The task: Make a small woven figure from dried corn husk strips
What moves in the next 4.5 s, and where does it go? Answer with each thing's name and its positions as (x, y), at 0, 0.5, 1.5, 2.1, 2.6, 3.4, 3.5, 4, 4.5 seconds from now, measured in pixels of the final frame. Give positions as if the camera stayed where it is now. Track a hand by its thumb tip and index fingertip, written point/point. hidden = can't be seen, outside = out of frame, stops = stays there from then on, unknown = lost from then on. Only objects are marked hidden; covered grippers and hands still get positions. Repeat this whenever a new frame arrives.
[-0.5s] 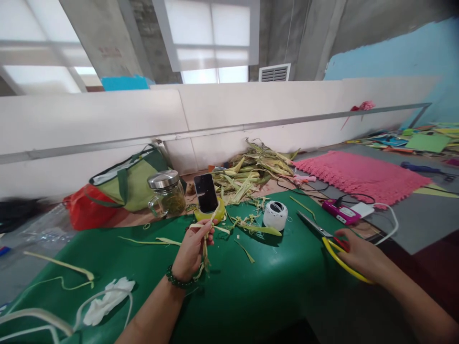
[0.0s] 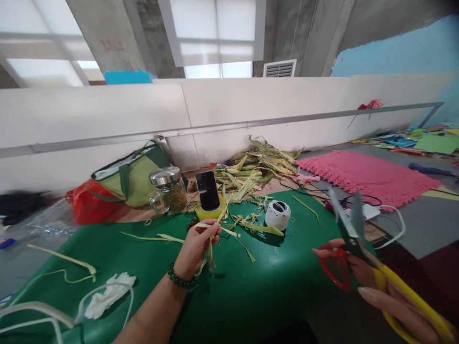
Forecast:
scissors with red and yellow handles: (358, 248) (270, 251) (265, 257) (270, 254) (297, 240) (310, 221) stops
pale knotted corn husk figure: (214, 227) (220, 234) (224, 241) (224, 241) (234, 255) (230, 250) (229, 250) (228, 248) (235, 253)
left hand: (222, 223)/(219, 224) (228, 232)/(226, 233) (234, 241)/(233, 240) (233, 237)/(231, 239) (245, 253)/(242, 256) (239, 249)/(238, 254) (239, 247)/(236, 252) (238, 249)/(234, 251) (244, 259)/(236, 257)
right hand: (354, 285)/(329, 256) (270, 295)/(265, 245) (261, 292)/(273, 271) (268, 287)/(276, 266) (294, 245)/(296, 238) (287, 230)/(285, 223) (273, 234)/(272, 229) (249, 252)/(250, 253) (240, 255)/(242, 259)

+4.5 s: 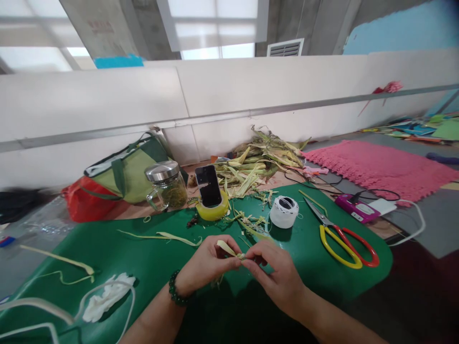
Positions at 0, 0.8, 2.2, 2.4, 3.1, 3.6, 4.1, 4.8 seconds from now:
pale knotted corn husk figure: (239, 256) (240, 248) (231, 235) (231, 234) (221, 230) stops
left hand: (249, 264)/(241, 260) (245, 249)/(240, 243) (234, 233)/(232, 236) (233, 232)/(231, 235) (238, 230)/(235, 236) stops
right hand: (245, 259)/(247, 262) (246, 241)/(248, 254) (251, 224)/(258, 228) (254, 223)/(256, 227) (241, 230)/(241, 226) (244, 222)/(249, 227) (243, 224)/(245, 228) (244, 219)/(251, 228)

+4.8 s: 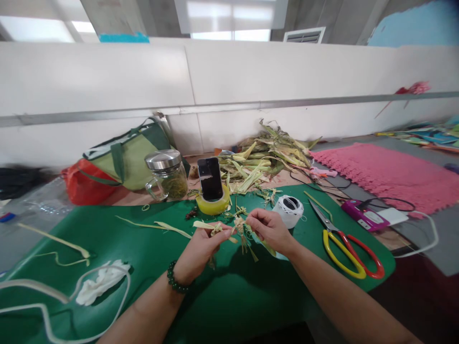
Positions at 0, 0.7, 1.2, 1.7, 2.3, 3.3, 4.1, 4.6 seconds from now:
scissors with red and yellow handles: (329, 226) (329, 226) (329, 226) (329, 226) (329, 226) (331, 228) (396, 238) (324, 270)
pale knotted corn husk figure: (217, 228) (218, 225) (229, 231) (234, 232) (232, 233) (223, 230) (229, 229) (234, 237)
woven husk figure with greenish tail: (242, 226) (245, 216) hidden hidden hidden (251, 240) stops
left hand: (236, 229)/(233, 235) (225, 225)/(223, 227) (238, 238)/(232, 232) (241, 238)/(242, 244) (237, 236)/(238, 238) (227, 221)/(232, 231) (234, 232)/(231, 232) (236, 239)/(238, 235)
right hand: (245, 217)/(251, 227) (253, 208)/(254, 216) (237, 230)/(233, 228) (239, 223)/(238, 228) (238, 229)/(237, 235) (327, 237)/(326, 237) (368, 252)/(368, 232) (358, 327)/(307, 258)

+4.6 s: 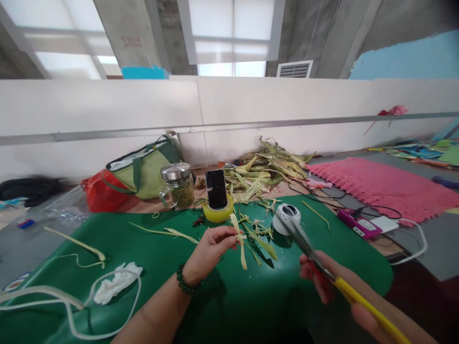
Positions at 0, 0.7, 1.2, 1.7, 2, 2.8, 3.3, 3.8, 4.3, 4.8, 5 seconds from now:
scissors with red and yellow handles: (317, 261) (283, 269) (292, 261) (296, 254) (299, 249) (268, 229) (268, 227) (260, 229) (264, 227) (263, 230) (260, 231)
pale knotted corn husk figure: (240, 237) (248, 250) (248, 250) (236, 233) (236, 236) (233, 239) (231, 239) (233, 237) stops
left hand: (242, 237)/(244, 236) (251, 251)/(250, 254) (251, 253)/(249, 255) (241, 236)/(239, 228) (243, 240)/(239, 236) (247, 242)/(243, 241) (246, 240)/(237, 242) (247, 243)/(238, 240) (247, 243)/(243, 242) (247, 242)/(237, 242) (248, 243)/(239, 242)
right hand: (347, 307)/(305, 258) (293, 313)/(277, 280) (293, 282)/(288, 274) unknown

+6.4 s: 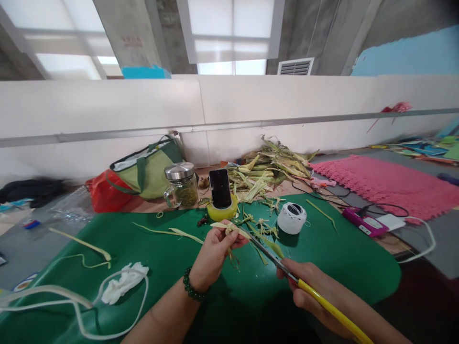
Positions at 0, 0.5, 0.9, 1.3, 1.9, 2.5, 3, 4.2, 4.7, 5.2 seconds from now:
scissors with red and yellow handles: (287, 271) (288, 272) (319, 249) (334, 231) stops
pale knotted corn husk figure: (230, 227) (231, 229) (231, 227) (236, 224) (248, 236) (244, 243) (245, 236) stops
left hand: (242, 228)/(239, 233) (245, 229)/(242, 235) (242, 229)/(240, 235) (242, 225)/(245, 225) (257, 240)/(258, 245) (259, 241)/(252, 253) (257, 239)/(255, 247) (251, 235)/(250, 238) (252, 236)/(250, 250) (251, 236)/(251, 239)
right hand: (294, 298)/(280, 284) (292, 295)/(285, 290) (308, 252)/(307, 255) (336, 235)/(339, 230) (254, 235)/(249, 237) (249, 238)/(248, 245) (247, 233)/(246, 238) (244, 225)/(247, 229) (245, 231)/(247, 235) (245, 226)/(245, 232)

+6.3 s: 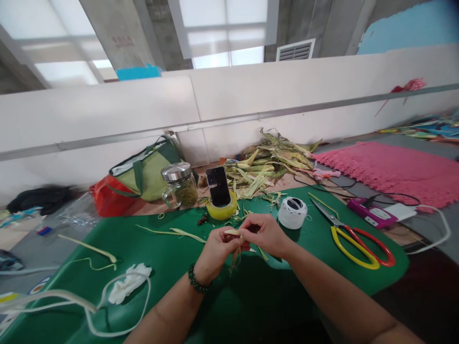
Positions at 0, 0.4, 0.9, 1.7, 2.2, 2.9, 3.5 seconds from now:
pale knotted corn husk figure: (237, 233) (240, 232) (234, 222) (230, 224) (227, 219) (241, 221) (231, 226)
left hand: (249, 240)/(244, 239) (250, 237)/(244, 232) (240, 229)/(235, 216) (243, 236)/(240, 228) (242, 234)/(238, 222) (241, 242)/(240, 217) (245, 241)/(240, 218)
right hand: (241, 230)/(242, 236) (240, 228)/(244, 234) (251, 211)/(246, 212) (241, 237)/(244, 247) (259, 227)/(257, 222) (252, 232)/(247, 234) (244, 237)/(242, 241)

